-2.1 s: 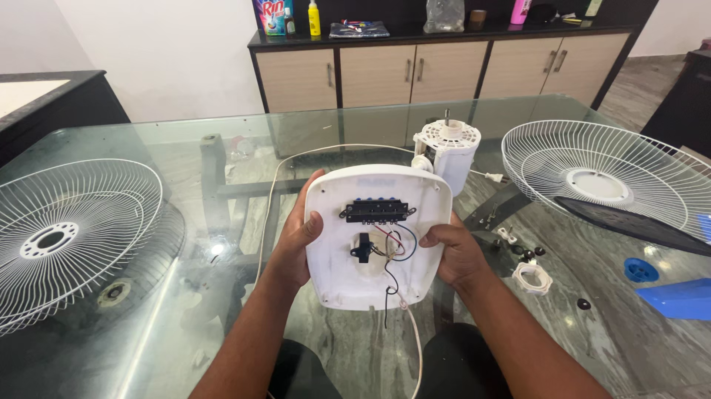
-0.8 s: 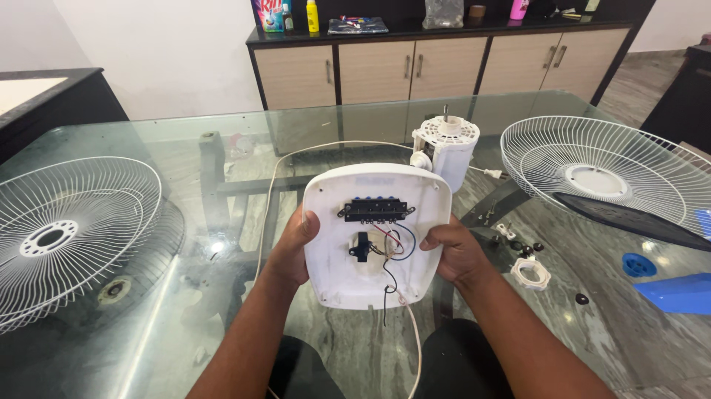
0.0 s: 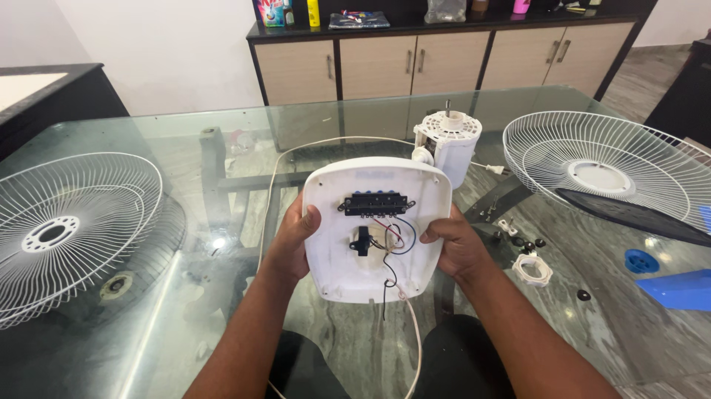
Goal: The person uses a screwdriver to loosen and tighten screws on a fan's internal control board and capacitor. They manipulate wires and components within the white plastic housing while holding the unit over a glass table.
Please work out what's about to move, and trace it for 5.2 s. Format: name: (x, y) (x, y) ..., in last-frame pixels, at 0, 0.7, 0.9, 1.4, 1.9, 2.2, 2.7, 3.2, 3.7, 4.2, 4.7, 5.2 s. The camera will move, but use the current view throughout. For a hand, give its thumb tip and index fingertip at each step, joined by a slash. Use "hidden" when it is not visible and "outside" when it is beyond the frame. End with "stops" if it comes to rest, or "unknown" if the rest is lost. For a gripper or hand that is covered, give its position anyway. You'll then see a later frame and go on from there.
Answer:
white plastic fan base: (375, 229) (374, 230) (373, 229) (376, 229) (369, 220) (368, 216) (370, 212) (369, 210) (369, 209) (338, 195) (331, 184) (334, 189)
green screwdriver: hidden hidden hidden hidden hidden hidden (463, 205) (487, 195) (502, 196) (428, 250) (336, 227) (361, 218)
left hand: (311, 212)/(337, 181) (307, 209)/(346, 186) (307, 209)/(343, 185) (312, 211)/(345, 187) (316, 206)/(339, 189) (323, 201)/(336, 196) (326, 203)/(330, 219) (323, 201)/(328, 218) (330, 214)/(341, 213) (291, 191)/(305, 195) (298, 193)/(297, 191) (257, 200)/(263, 173)
right hand: (427, 238)/(409, 194) (429, 245)/(402, 203) (425, 239)/(405, 202) (428, 239)/(405, 201) (408, 209)/(417, 192) (406, 206)/(421, 198) (408, 209)/(424, 197) (444, 191)/(449, 175) (461, 201)/(452, 180) (387, 234)/(393, 215) (332, 248)/(337, 189) (370, 228)/(360, 214)

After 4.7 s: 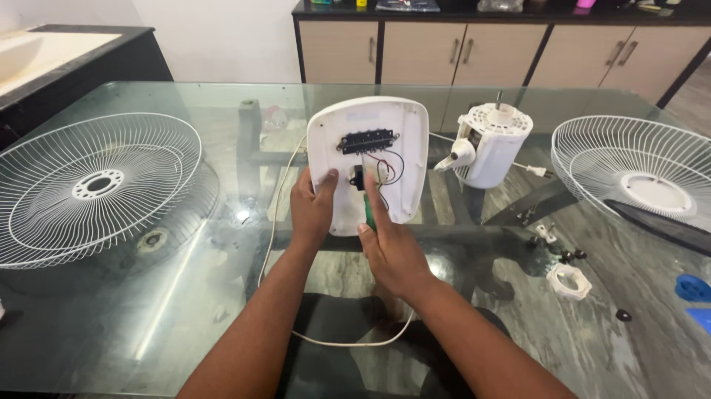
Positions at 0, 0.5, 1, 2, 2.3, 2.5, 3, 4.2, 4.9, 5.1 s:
green screwdriver: (369, 206) (395, 200) (369, 206) (363, 211) (363, 232) (373, 212) (389, 203) stops
left hand: (334, 170)/(332, 169) (294, 173)/(302, 147) (289, 166)/(331, 174) (317, 162)/(325, 195) (313, 161)/(320, 195) (336, 167)/(340, 179) (351, 183)/(347, 177) (355, 182)/(347, 174) stops
right hand: (362, 226)/(374, 168) (403, 211)/(393, 197) (372, 222)/(368, 195) (365, 228)/(360, 197) (364, 240)/(357, 222) (374, 220)/(369, 203) (387, 209)/(391, 197) (386, 206)/(397, 202) (382, 211)/(388, 199) (382, 205)/(394, 202)

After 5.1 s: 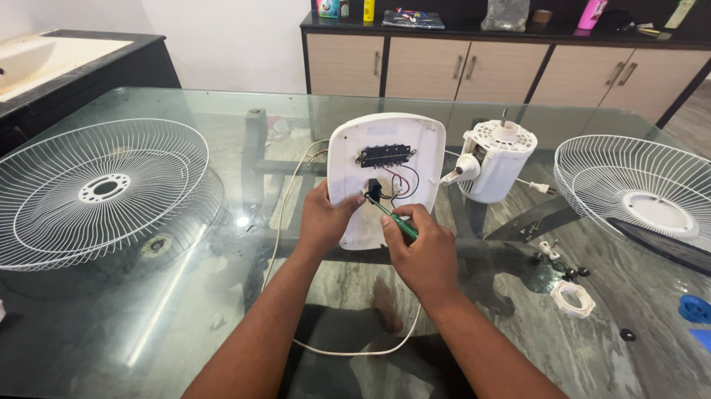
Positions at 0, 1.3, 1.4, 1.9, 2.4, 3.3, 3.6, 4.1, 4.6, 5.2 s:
green screwdriver: (394, 218) (411, 210) (409, 211) (410, 212) (409, 213) (409, 216) (407, 217) (408, 219) stops
left hand: (361, 198)/(352, 186) (358, 207)/(356, 188) (357, 208)/(356, 189) (359, 209)/(357, 188) (359, 210)/(357, 189) stops
right hand: (386, 218)/(397, 216) (411, 205)/(411, 219) (411, 208)/(409, 216) (412, 209)/(411, 219) (408, 208)/(409, 222) (405, 220)/(410, 213) stops

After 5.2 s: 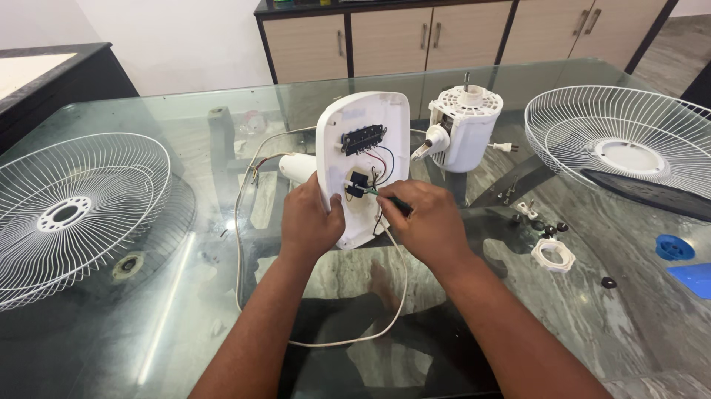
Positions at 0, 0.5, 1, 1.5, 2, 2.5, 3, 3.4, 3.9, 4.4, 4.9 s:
right hand: (379, 200)/(382, 193) (384, 194)/(390, 191) (386, 198)/(392, 194) (385, 198)/(391, 196) (386, 200)/(391, 202) (382, 199)/(391, 199) (382, 203)/(390, 199) (385, 205)/(392, 201) (385, 196)/(395, 200) (383, 201)/(387, 196) (385, 195)/(391, 191)

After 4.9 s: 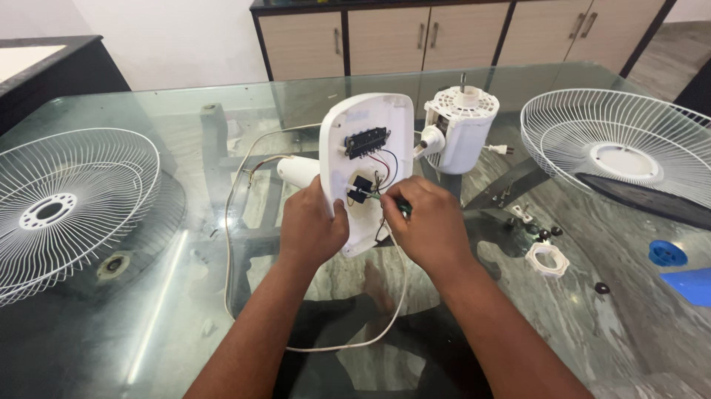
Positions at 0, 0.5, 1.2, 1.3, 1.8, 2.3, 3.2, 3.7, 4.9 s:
right hand: (384, 199)/(390, 196) (381, 205)/(390, 195) (384, 201)/(398, 187) (382, 197)/(398, 187) (392, 191)/(401, 179) (393, 180)/(404, 198) (386, 192)/(392, 190) (389, 191)/(394, 190) (392, 184)/(400, 202)

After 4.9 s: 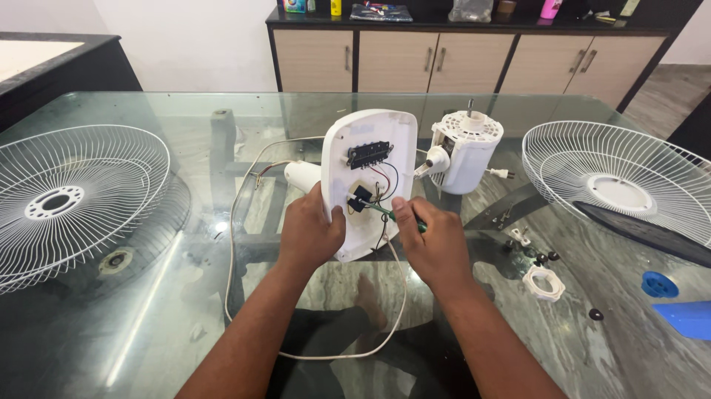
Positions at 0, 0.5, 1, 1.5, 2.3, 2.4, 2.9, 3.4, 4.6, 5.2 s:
right hand: (396, 202)/(402, 220) (384, 223)/(390, 212) (388, 219)/(395, 213) (389, 213)/(395, 210) (387, 216)/(394, 209) (387, 217)/(394, 209) (392, 209)/(401, 212) (387, 215)/(394, 209) (389, 211)/(394, 211) (394, 210)/(402, 219)

